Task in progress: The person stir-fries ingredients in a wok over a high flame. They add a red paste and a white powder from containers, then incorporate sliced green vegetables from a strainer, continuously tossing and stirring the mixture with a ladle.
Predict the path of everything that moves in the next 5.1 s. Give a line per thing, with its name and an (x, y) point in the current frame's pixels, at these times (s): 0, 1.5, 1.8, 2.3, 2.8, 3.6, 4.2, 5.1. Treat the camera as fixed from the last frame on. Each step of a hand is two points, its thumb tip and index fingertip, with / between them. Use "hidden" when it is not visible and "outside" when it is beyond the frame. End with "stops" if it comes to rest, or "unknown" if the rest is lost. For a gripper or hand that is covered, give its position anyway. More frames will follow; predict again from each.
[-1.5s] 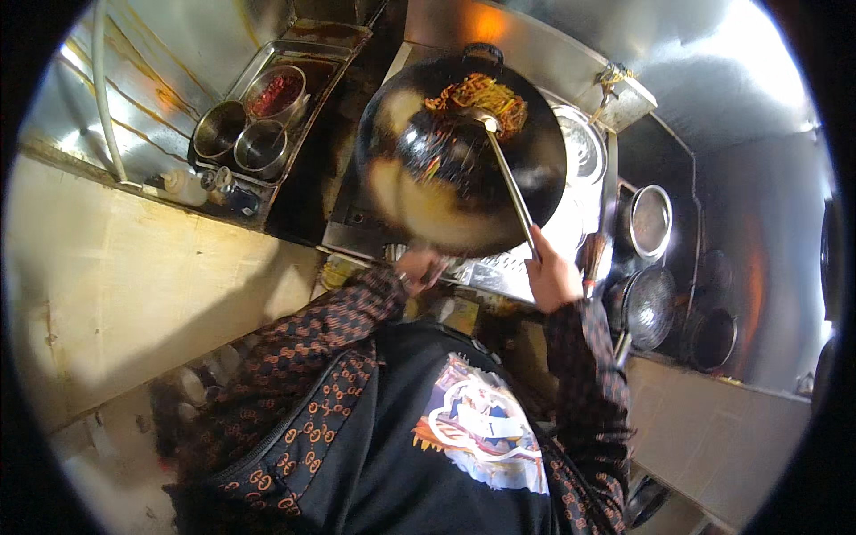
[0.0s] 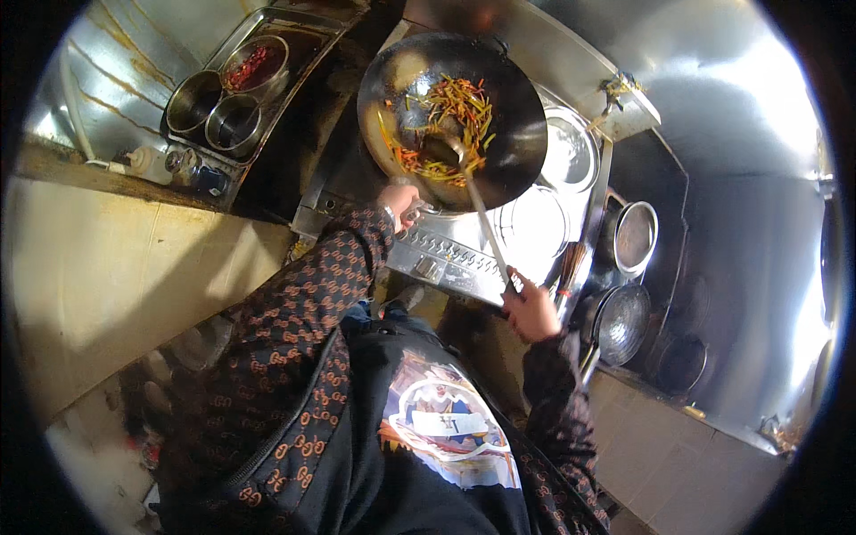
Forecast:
large black wok: (452, 123) (496, 180) (519, 195) (506, 252) (507, 245) (511, 227) (454, 305) (403, 309)
long-handled metal ladle: (481, 214) (523, 263) (519, 241) (558, 304) (568, 315) (544, 288) (513, 336) (240, 462)
stir-fried vegetable strips: (445, 123) (507, 200) (520, 182) (515, 244) (567, 222) (536, 221) (450, 333) (232, 489)
gray cloth rag: (408, 203) hidden (453, 254) (446, 316) (440, 323) (449, 311) (408, 363) (242, 468)
left hand: (415, 191)/(416, 198) (438, 210)/(440, 226) (461, 246)/(460, 249) (457, 305)/(455, 309) (450, 323)/(455, 329) (457, 305)/(459, 312) (413, 360)/(414, 365) (254, 482)/(255, 473)
right hand: (498, 296)/(505, 274) (521, 319)/(524, 309) (504, 304)/(517, 280) (576, 381)/(579, 350) (580, 408)/(591, 378) (541, 354)/(556, 326) (519, 401)/(529, 379) (269, 445)/(263, 430)

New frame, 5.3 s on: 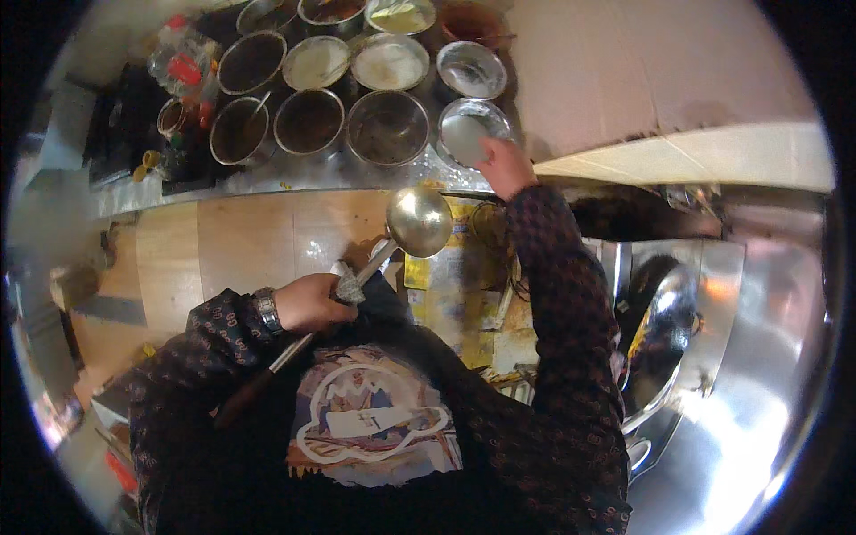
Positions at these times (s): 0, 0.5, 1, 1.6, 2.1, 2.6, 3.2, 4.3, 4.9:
large black wok: (659, 328) (659, 328) (659, 328) (659, 328) (659, 328) (659, 328) (659, 328) (659, 328) (612, 195)
long-handled metal ladle: (368, 270) (391, 250) (393, 246) (392, 247) (389, 244) (389, 259) (417, 283) (612, 261) (597, 292)
stir-fried vegetable strips: (639, 334) (639, 334) (639, 334) (639, 334) (639, 334) (639, 334) (639, 334) (639, 334) (656, 204)
gray cloth rag: (348, 285) (367, 263) (379, 260) (379, 260) (373, 257) (378, 260) (422, 282) (494, 168) (535, 211)
small seasoning spoon: hidden hidden (466, 154) (458, 181) (462, 191) (467, 201) hidden hidden hidden
left hand: (353, 313)/(348, 303) (384, 290)/(372, 286) (389, 281)/(378, 280) (392, 278)/(376, 277) (389, 277)/(378, 279) (387, 288)/(380, 283) (429, 295)/(412, 301) (518, 152)/(500, 180) (543, 203)/(539, 203)
right hand: (480, 162)/(481, 142) (468, 148)/(466, 136) (469, 160)/(466, 154) (480, 168)/(474, 159) (466, 147)/(461, 135) (480, 206)/(481, 189) (477, 324)/(484, 323) (559, 343)/(588, 323) (566, 385)/(588, 357)

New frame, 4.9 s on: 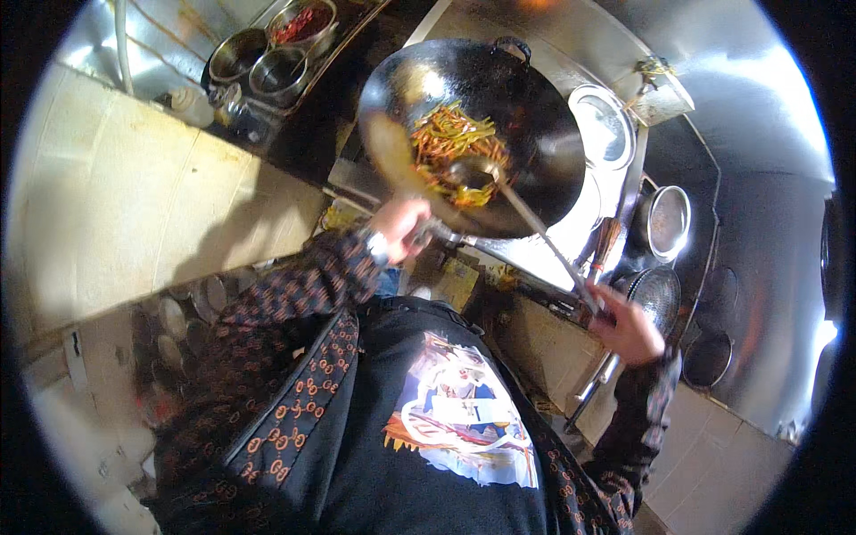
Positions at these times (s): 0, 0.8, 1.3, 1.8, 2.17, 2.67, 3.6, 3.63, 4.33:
large black wok: (471, 139) (476, 123) (478, 130) (467, 125) (482, 116) (479, 114) (488, 83) (489, 84) (478, 129)
long-handled metal ladle: (538, 227) (547, 191) (552, 171) (551, 178) (539, 157) (538, 151) (500, 179) (510, 177) (552, 181)
stir-fried vegetable strips: (455, 150) (468, 118) (505, 80) (502, 78) (516, 65) (517, 58) (476, 96) (471, 104) (530, 61)
gray cloth rag: (425, 230) (415, 244) (419, 250) (408, 251) (423, 227) (421, 233) (439, 177) (441, 176) (410, 247)
left hand: (424, 218)/(421, 222) (430, 211)/(429, 210) (424, 240)/(422, 242) (423, 230)/(421, 236) (435, 225)/(438, 228) (431, 224)/(430, 233) (450, 163)/(449, 167) (450, 164)/(449, 167) (421, 235)/(423, 242)
right hand: (591, 320)/(587, 281) (583, 286)/(581, 239) (578, 282)/(581, 236) (579, 288)/(586, 240) (554, 248)/(563, 211) (554, 241)/(561, 202) (520, 242)/(524, 206) (526, 242)/(531, 208) (570, 285)/(579, 244)

